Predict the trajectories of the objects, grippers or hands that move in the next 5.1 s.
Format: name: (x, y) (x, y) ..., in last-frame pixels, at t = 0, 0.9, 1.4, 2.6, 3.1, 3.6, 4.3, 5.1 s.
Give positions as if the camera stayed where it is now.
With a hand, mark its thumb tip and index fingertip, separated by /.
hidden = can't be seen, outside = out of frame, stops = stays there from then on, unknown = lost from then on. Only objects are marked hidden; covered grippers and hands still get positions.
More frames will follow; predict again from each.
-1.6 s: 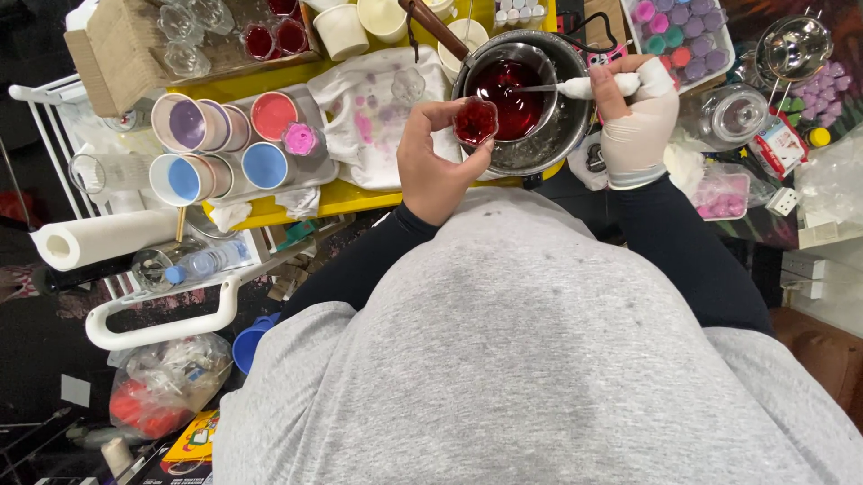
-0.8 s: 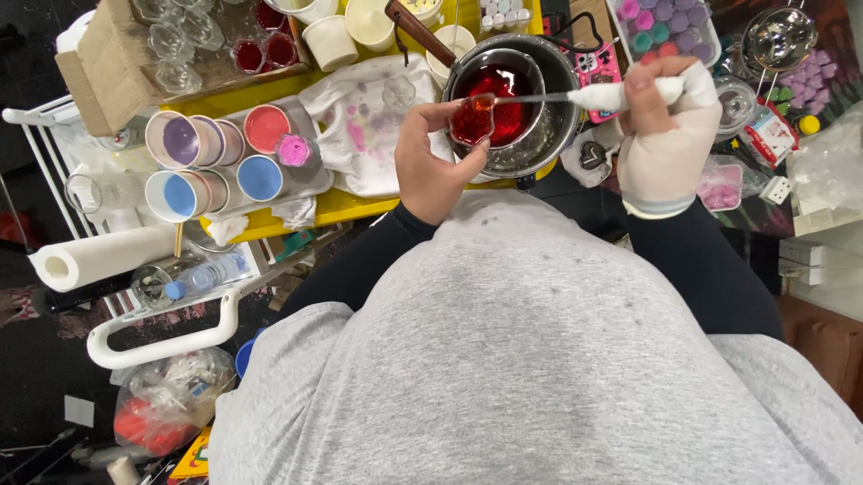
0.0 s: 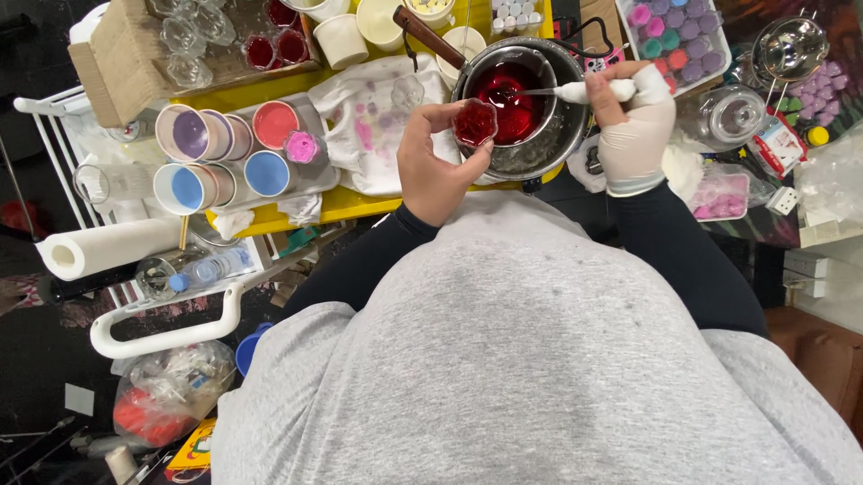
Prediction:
small flower-shaped clear cup with red liquid: (475, 123) (479, 126) (477, 125) (474, 130) (478, 127) (466, 122) (496, 133) (509, 134)
metal spoon with white wrapped handle: (569, 92) (580, 113) (605, 91) (582, 115) (602, 105) (566, 117) (618, 118) (620, 112)
left hand: (485, 142)/(457, 111) (488, 145)/(466, 111) (488, 146)/(462, 112) (485, 148)/(455, 117) (488, 146)/(458, 112) (479, 142)/(446, 113) (506, 153)/(479, 119) (517, 154)/(488, 121)
right hand: (593, 78)/(601, 79) (635, 98)/(638, 106) (651, 84)/(654, 88) (641, 97)/(643, 106) (642, 114)/(654, 119) (598, 99)/(603, 101) (682, 101)/(685, 111) (654, 105)/(659, 107)

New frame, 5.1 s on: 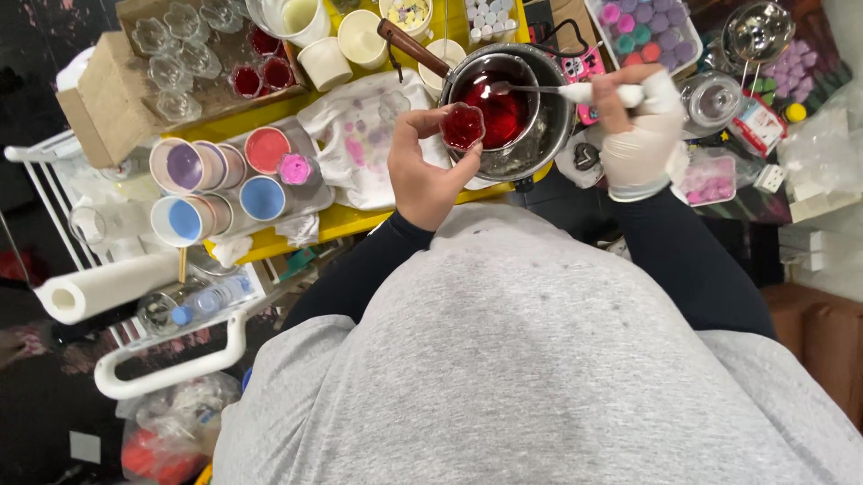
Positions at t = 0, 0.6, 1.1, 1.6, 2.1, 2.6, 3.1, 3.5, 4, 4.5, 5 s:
small flower-shaped clear cup with red liquid: (462, 127) (442, 133) (447, 133) (445, 130) (436, 125) (448, 122) (465, 115) (453, 119) (447, 123) (456, 117) (452, 119)
metal spoon with white wrapped handle: (569, 92) (546, 87) (549, 90) (567, 79) (531, 74) (563, 39) (563, 80) (541, 58) (549, 49) (543, 76) (548, 51)
left hand: (474, 146)/(440, 117) (461, 148)/(419, 129) (462, 150)/(420, 129) (463, 145)/(420, 127) (457, 138)/(409, 125) (468, 135)/(423, 118) (482, 131)/(438, 110) (472, 132)/(427, 113) stops
right hand: (600, 80)/(606, 82) (583, 57)/(589, 61) (603, 54)/(608, 60) (622, 67)/(627, 73) (555, 41)/(558, 43) outside (613, 69)/(628, 71) (559, 34)/(570, 31) (591, 4)/(595, 13) (592, 45)/(602, 53) (577, 24)/(587, 23)

